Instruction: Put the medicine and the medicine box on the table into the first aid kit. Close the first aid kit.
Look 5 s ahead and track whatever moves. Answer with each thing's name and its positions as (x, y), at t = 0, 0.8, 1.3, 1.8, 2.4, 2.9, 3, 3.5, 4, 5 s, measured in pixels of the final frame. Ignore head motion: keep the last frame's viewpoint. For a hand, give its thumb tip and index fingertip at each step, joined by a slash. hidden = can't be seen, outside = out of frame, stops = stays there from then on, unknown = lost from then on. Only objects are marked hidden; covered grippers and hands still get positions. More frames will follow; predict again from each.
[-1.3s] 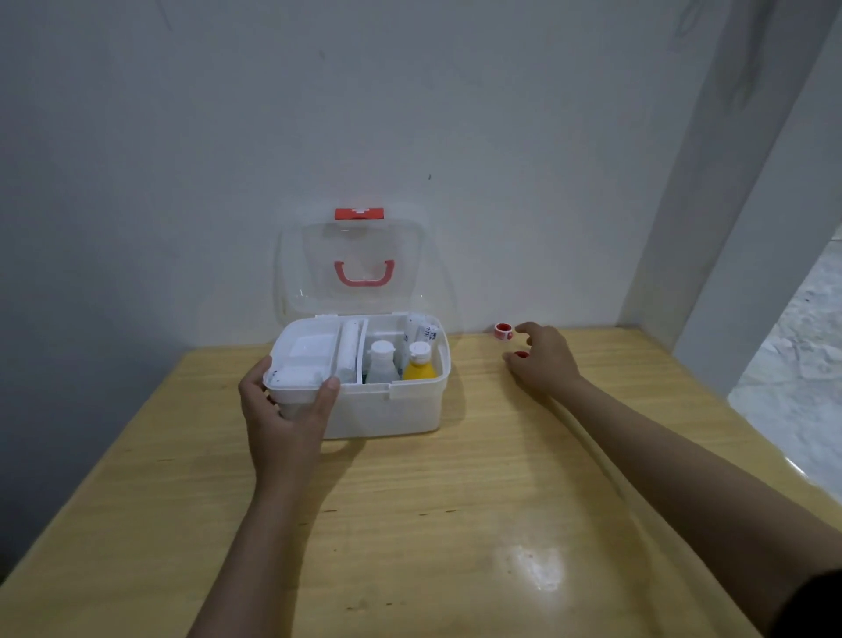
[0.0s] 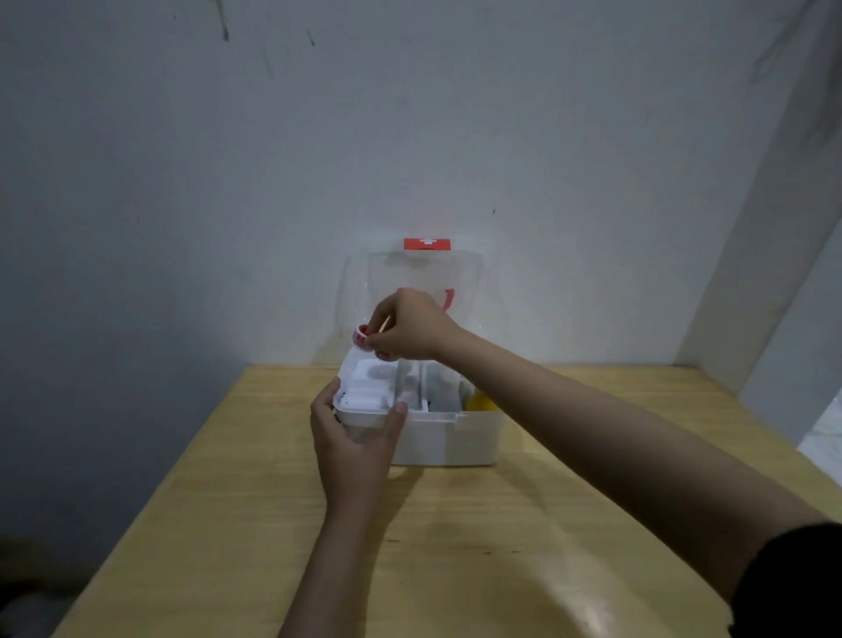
red and white tape roll: (363, 337) (362, 360) stops
clear first aid kit lid with red handle and latch: (421, 280) (417, 291) (421, 293) (422, 360) (421, 355) (424, 347) (423, 348) (423, 361) (423, 368) (424, 371)
left hand: (401, 406)/(341, 380) (400, 406)/(339, 378) (402, 407)/(340, 378) (383, 395)/(327, 366) (385, 395)/(320, 359) (398, 392)/(320, 361) (399, 394)/(319, 364) (413, 421)/(319, 376) (393, 407)/(328, 379) (373, 396)/(334, 365)
right hand: (360, 338)/(372, 340) (480, 269)/(529, 266) (498, 268)/(517, 272) (468, 351)/(494, 303) (459, 376)/(477, 310) (465, 360)/(486, 298) (464, 360)/(485, 299) (465, 389)/(481, 325) (453, 411)/(464, 354) (426, 424)/(445, 377)

